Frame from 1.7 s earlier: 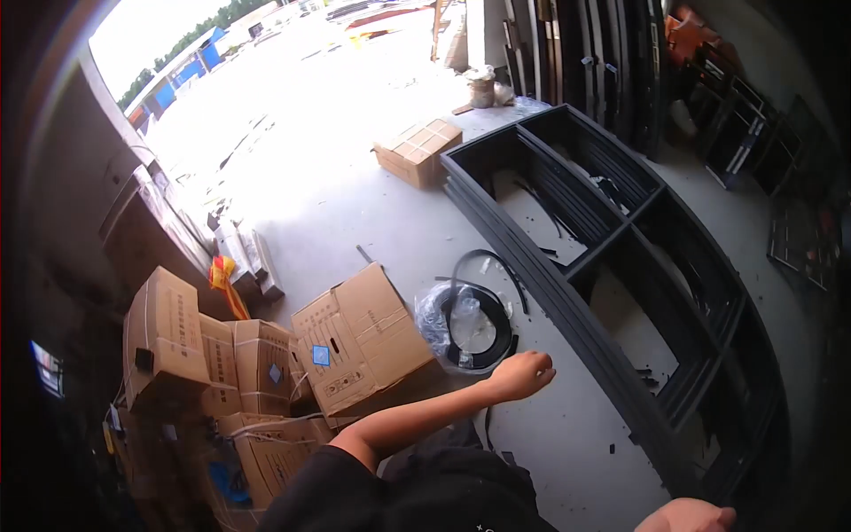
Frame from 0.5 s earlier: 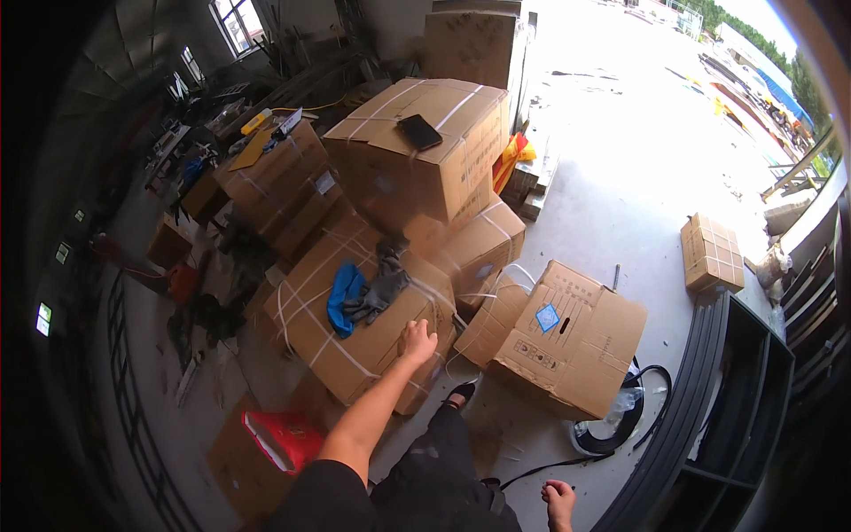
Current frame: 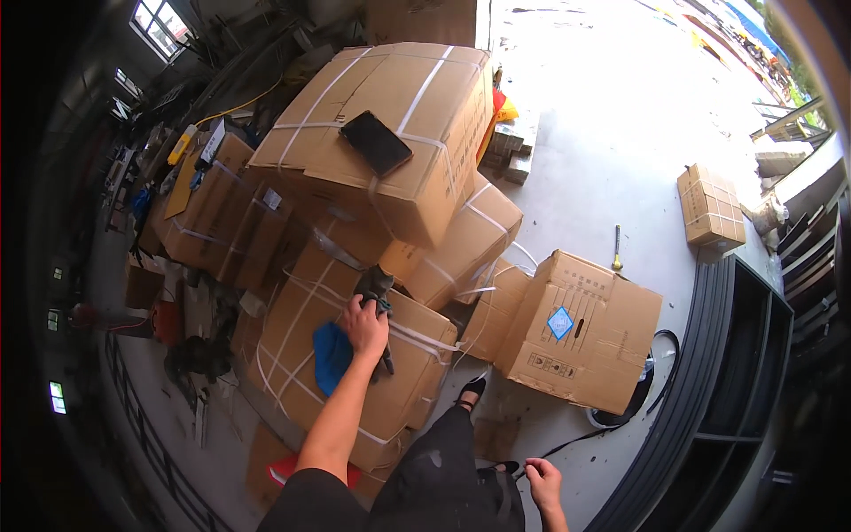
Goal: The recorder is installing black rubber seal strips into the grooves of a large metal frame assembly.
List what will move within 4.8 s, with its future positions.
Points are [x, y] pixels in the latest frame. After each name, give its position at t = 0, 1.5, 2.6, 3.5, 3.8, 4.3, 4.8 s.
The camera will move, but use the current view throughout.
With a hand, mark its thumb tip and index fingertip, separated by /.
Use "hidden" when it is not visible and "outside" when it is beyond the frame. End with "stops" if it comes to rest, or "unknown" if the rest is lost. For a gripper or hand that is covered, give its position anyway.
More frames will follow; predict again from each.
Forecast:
grey work glove: [374, 291] outside outside hidden outside hidden hidden
grey work glove: [380, 346] outside hidden hidden hidden hidden hidden
left hand: [383, 318]/[375, 310] outside outside outside outside outside outside
right hand: [529, 467]/[527, 462] outside outside outside outside unknown

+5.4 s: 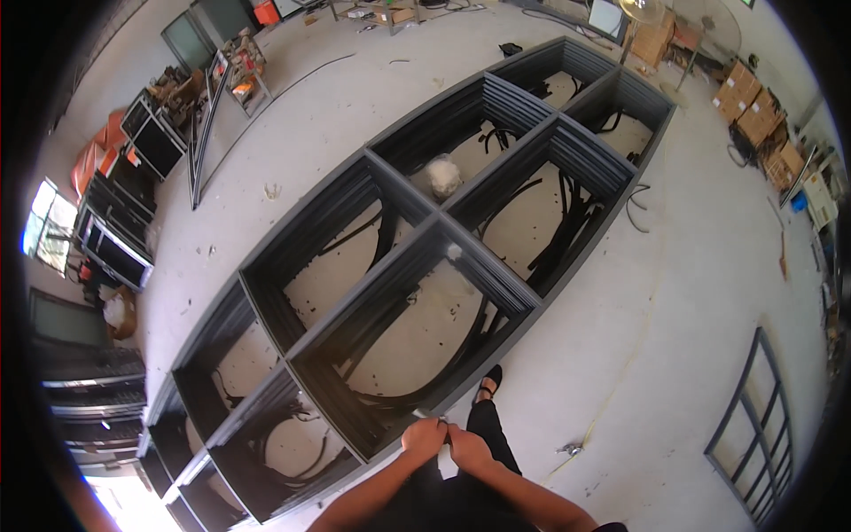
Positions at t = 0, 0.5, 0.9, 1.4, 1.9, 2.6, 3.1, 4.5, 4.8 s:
grey work glove: [443, 428] [483, 343] [516, 324] [554, 305] [519, 226] [562, 242] hidden hidden hidden
left hand: [444, 429]/[437, 432] [500, 379]/[486, 385] [531, 352]/[515, 358] [553, 337]/[543, 340] [522, 264]/[512, 271] [581, 278]/[567, 283] [577, 264]/[562, 268] [512, 208]/[509, 210] [519, 204]/[525, 210]
right hand: [451, 437]/[450, 430] [491, 363]/[481, 355] [528, 352]/[523, 348] [556, 333]/[550, 322] [536, 251]/[534, 245] [559, 240]/[546, 234] [561, 205]/[544, 207] [545, 240]/[535, 251] [512, 233]/[520, 240]

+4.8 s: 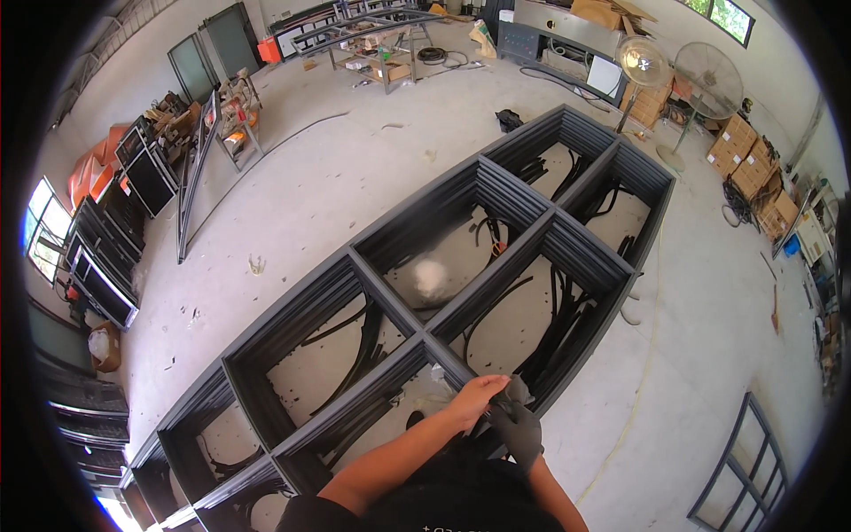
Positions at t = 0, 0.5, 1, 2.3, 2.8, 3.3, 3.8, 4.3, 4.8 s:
grey work glove: [509, 395] [504, 408] [512, 407] [493, 379] hidden hidden hidden hidden hidden
left hand: [504, 379]/[510, 380] [507, 399]/[503, 399] [504, 410]/[498, 400] [511, 385]/[514, 376] [532, 383]/[560, 366] [518, 374]/[536, 360] [444, 325]/[466, 319] [410, 296]/[429, 292] [402, 273]/[421, 279]
right hand: [494, 410]/[502, 409] [492, 419]/[496, 428] [529, 407]/[525, 415] [482, 432]/[493, 433] [486, 443]/[490, 441] [479, 448]/[491, 454] [407, 393]/[424, 400] [394, 355]/[408, 363] [425, 296]/[434, 304]

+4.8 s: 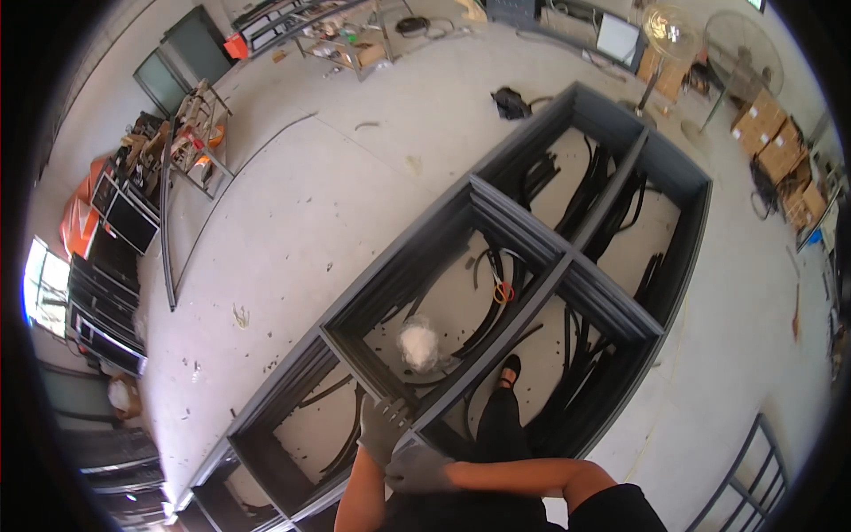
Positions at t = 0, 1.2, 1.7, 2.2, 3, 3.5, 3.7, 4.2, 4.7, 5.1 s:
left hand: [367, 399]/[391, 395] [421, 312]/[424, 316] [356, 279]/[357, 296] [334, 273]/[338, 294] [366, 272]/[360, 251] [354, 279]/[343, 274] [356, 278]/[344, 273] [376, 269]/[365, 269] [378, 266]/[369, 265] [392, 249]/[389, 237]
right hand: [387, 483]/[400, 479] [501, 361]/[506, 368] [453, 294]/[453, 304] [392, 384]/[388, 387] [443, 343]/[447, 344] [437, 338]/[440, 338] [435, 339]/[438, 339] [422, 344]/[423, 343] [430, 334]/[432, 331] [431, 323]/[432, 319]

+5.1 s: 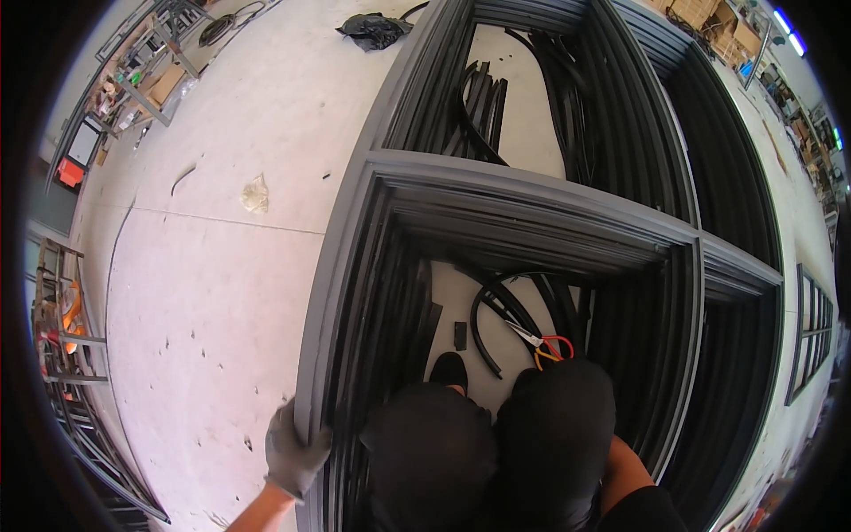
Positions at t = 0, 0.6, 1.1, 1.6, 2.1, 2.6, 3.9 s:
black rubber seal strip: [489, 283] [489, 283] [489, 283] [489, 283] [499, 281] [511, 272] [473, 212]
left hand: [324, 432]/[299, 401] [377, 188]/[349, 183] [374, 186]/[352, 177] [371, 186]/[350, 171] [375, 185]/[352, 171] [486, 251]/[515, 205] [397, 173]/[416, 145]
right hand: [469, 453]/[463, 439] [524, 387]/[514, 374] [536, 348]/[539, 346] [478, 363]/[491, 352] [486, 332]/[483, 340] [529, 228]/[504, 262] [492, 232]/[509, 252]

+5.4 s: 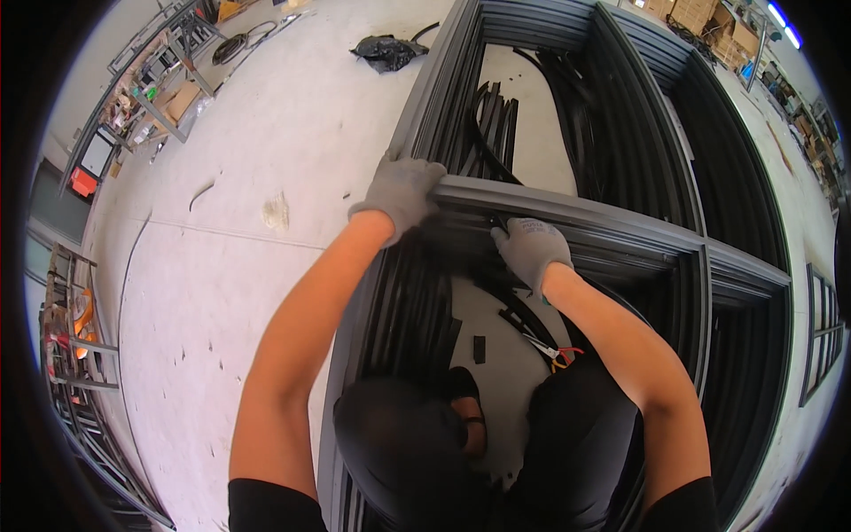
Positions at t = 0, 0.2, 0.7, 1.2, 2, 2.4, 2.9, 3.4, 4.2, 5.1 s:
black rubber seal strip: [497, 223] [493, 221] [503, 221] [555, 236] [572, 232] [573, 232] [570, 229] [566, 232] [527, 239] [531, 239]
left hand: [438, 207]/[445, 175] [471, 211]/[467, 179] [489, 211]/[495, 190] [490, 212]/[490, 192] [550, 230]/[544, 195] [547, 228]/[539, 194] [549, 227]/[538, 194] [549, 228]/[537, 190] [658, 253]/[648, 226] [665, 252]/[650, 224]
right hand: [498, 233]/[512, 243] [497, 232]/[509, 242] [505, 232]/[518, 239] [633, 276]/[637, 272] [627, 245]/[631, 248] [645, 244]/[639, 249] [654, 237]/[648, 248] [647, 238]/[636, 248] [606, 253]/[604, 254] [605, 264]/[611, 264]

